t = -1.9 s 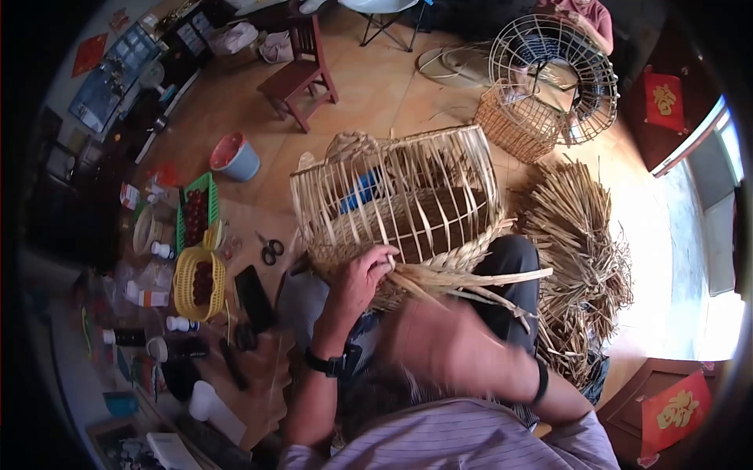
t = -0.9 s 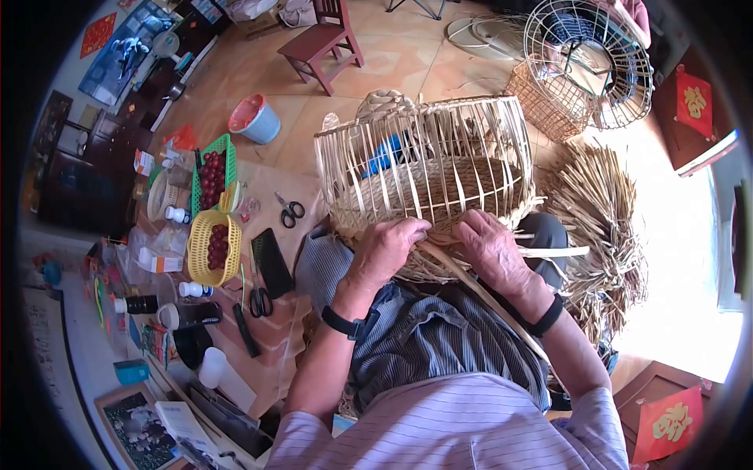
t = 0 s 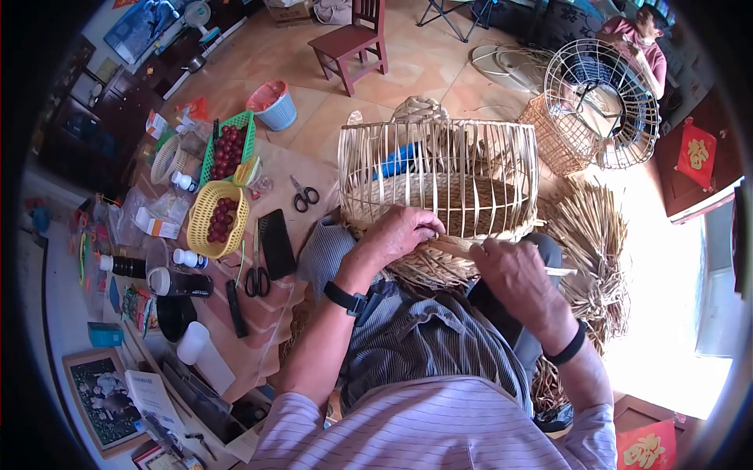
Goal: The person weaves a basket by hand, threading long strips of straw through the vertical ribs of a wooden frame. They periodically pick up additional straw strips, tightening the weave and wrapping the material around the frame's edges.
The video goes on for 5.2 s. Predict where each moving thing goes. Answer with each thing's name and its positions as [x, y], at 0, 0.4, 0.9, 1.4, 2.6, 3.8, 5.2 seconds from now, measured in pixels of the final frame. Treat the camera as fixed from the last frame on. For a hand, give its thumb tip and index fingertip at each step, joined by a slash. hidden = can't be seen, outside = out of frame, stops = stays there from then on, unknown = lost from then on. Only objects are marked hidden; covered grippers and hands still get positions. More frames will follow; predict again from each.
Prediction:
woven straw basket: [438, 194] [440, 190] [438, 182] [435, 178] stops
long straw strip: [471, 250] [470, 218] [499, 210] [521, 202] [350, 195] [365, 279] [397, 228]
left hand: [433, 234]/[440, 227] [438, 246]/[437, 232] [443, 237]/[435, 232] [436, 241]/[430, 217] [426, 232]/[417, 205] [442, 233]/[439, 228] [439, 227]/[436, 219]
right hand: [488, 267]/[484, 257] [503, 212]/[501, 203] [469, 278]/[487, 252] [446, 219]/[456, 211] [442, 229]/[437, 219] [455, 236]/[455, 220] [505, 239]/[509, 224]

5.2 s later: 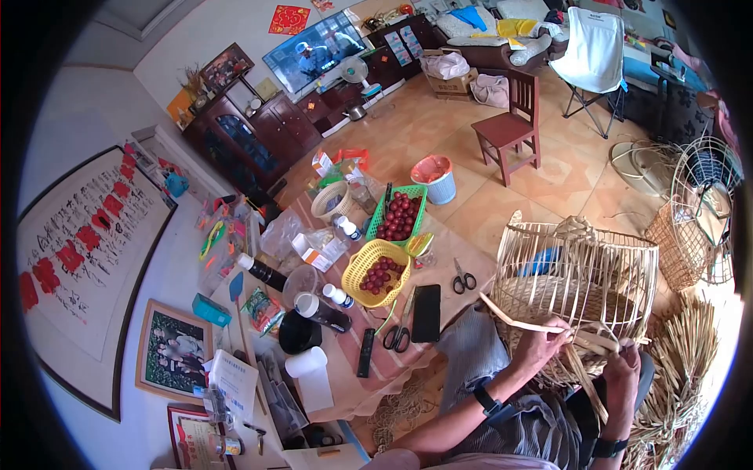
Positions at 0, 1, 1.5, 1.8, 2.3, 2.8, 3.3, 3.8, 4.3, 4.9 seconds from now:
long straw strip: [535, 328] [576, 329] [629, 359] [634, 363] [631, 343] [623, 349] [618, 347] [625, 356] [595, 374] [615, 368]
left hand: [568, 334]/[568, 327] [567, 347]/[574, 334] [572, 343]/[573, 342] [572, 340]/[577, 336] [572, 337]/[584, 326] [567, 339]/[584, 331] [563, 339]/[583, 332] [562, 339]/[583, 331] [564, 339]/[582, 332] [570, 359]/[583, 339]
right hand: [614, 354]/[621, 341] [601, 356]/[605, 352] [630, 380]/[626, 392] [587, 354]/[598, 339] [615, 345]/[617, 342] [626, 352]/[635, 354] [653, 345]/[660, 340] [576, 380]/[591, 363] [596, 388]/[609, 381] [645, 393]/[628, 390]

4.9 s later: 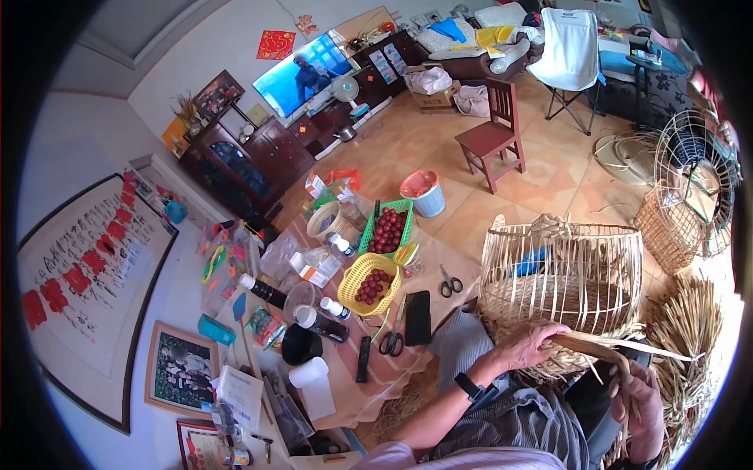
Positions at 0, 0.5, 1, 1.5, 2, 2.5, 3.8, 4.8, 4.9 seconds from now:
long straw strip: [600, 351] [629, 329] [645, 292] [609, 216] [562, 213] [524, 238] [561, 287] [575, 316] [573, 318]
left hand: [556, 348]/[567, 328] [558, 336]/[558, 326] [559, 330]/[560, 323] [566, 323]/[559, 326] [568, 319]/[561, 321] [567, 323]/[562, 324] [571, 326]/[563, 325] stops

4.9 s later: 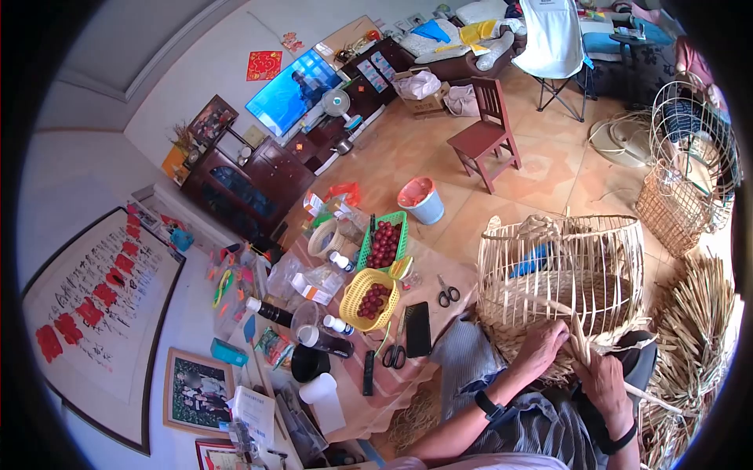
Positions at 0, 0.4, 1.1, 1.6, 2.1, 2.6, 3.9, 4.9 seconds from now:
long straw strip: [572, 320] [581, 328] [591, 333] [607, 358] [601, 361] [587, 358] [606, 355] [584, 369]
left hand: [566, 333]/[563, 331] [567, 334]/[562, 333] [568, 334]/[562, 335] [566, 335]/[561, 336] [536, 330]/[547, 317] [560, 341]/[570, 321] [564, 335]/[565, 331] [556, 343]/[567, 331]
right hand: [576, 370]/[585, 363] [597, 388]/[593, 386] [594, 399]/[585, 404] [624, 386]/[619, 384] [602, 418]/[601, 417] [594, 337]/[596, 328] [579, 363]/[589, 346] [595, 389]/[593, 400]

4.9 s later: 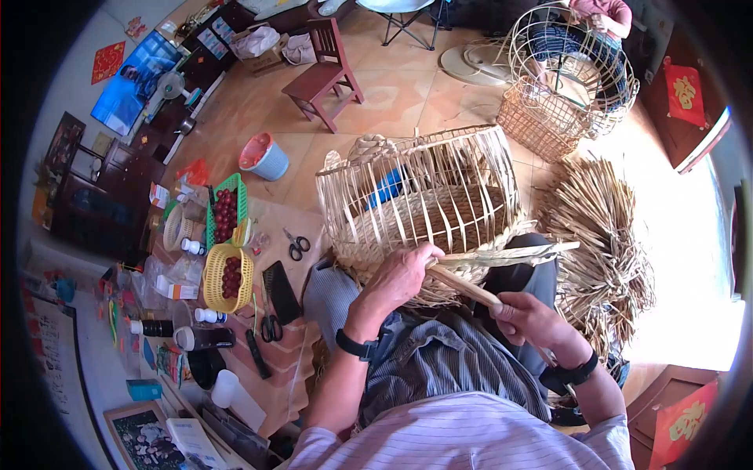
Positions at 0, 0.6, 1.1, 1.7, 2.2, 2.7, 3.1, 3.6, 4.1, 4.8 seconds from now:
long straw strip: [471, 289] [467, 284] [514, 312] [486, 260] [511, 201] [502, 193] [499, 215] [382, 119] [373, 141] [384, 188]
left hand: [427, 267]/[436, 253] [428, 269]/[439, 258] [432, 281]/[439, 263] [445, 268]/[441, 251] [441, 257]/[433, 257] [438, 258]/[433, 258] [449, 261]/[439, 257] [443, 248]/[435, 255] stops
right hand: [492, 308]/[496, 318] [470, 300]/[474, 260] [463, 288]/[462, 274] [528, 273]/[513, 281] [456, 293]/[442, 281] [428, 259]/[436, 244] [489, 215]/[488, 221] [435, 200]/[435, 192] [434, 188]/[439, 191] [446, 212]/[436, 181]

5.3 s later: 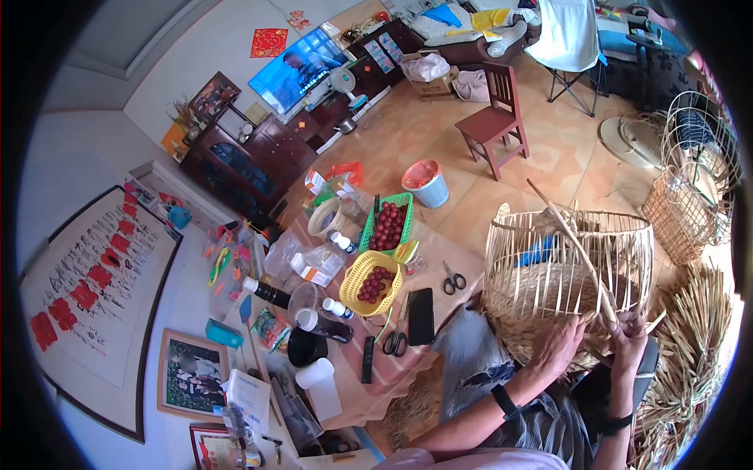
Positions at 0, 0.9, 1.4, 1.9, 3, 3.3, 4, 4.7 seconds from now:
long straw strip: [585, 258] [597, 294] [594, 298] [585, 295] [616, 350] [620, 357] [615, 356] [613, 355]
left hand: [580, 323]/[574, 324] [592, 329]/[575, 334] [585, 332]/[572, 340] [552, 316]/[541, 323] [540, 316]/[550, 314] [543, 320]/[552, 315] [527, 329]/[554, 319] [514, 312]/[524, 304]
right hand: [613, 322]/[620, 319] [604, 348]/[608, 345] [607, 344]/[608, 341] [599, 320]/[596, 321] [669, 346]/[653, 341] [573, 383]/[585, 368] [568, 376]/[563, 383] [562, 391]/[566, 387]

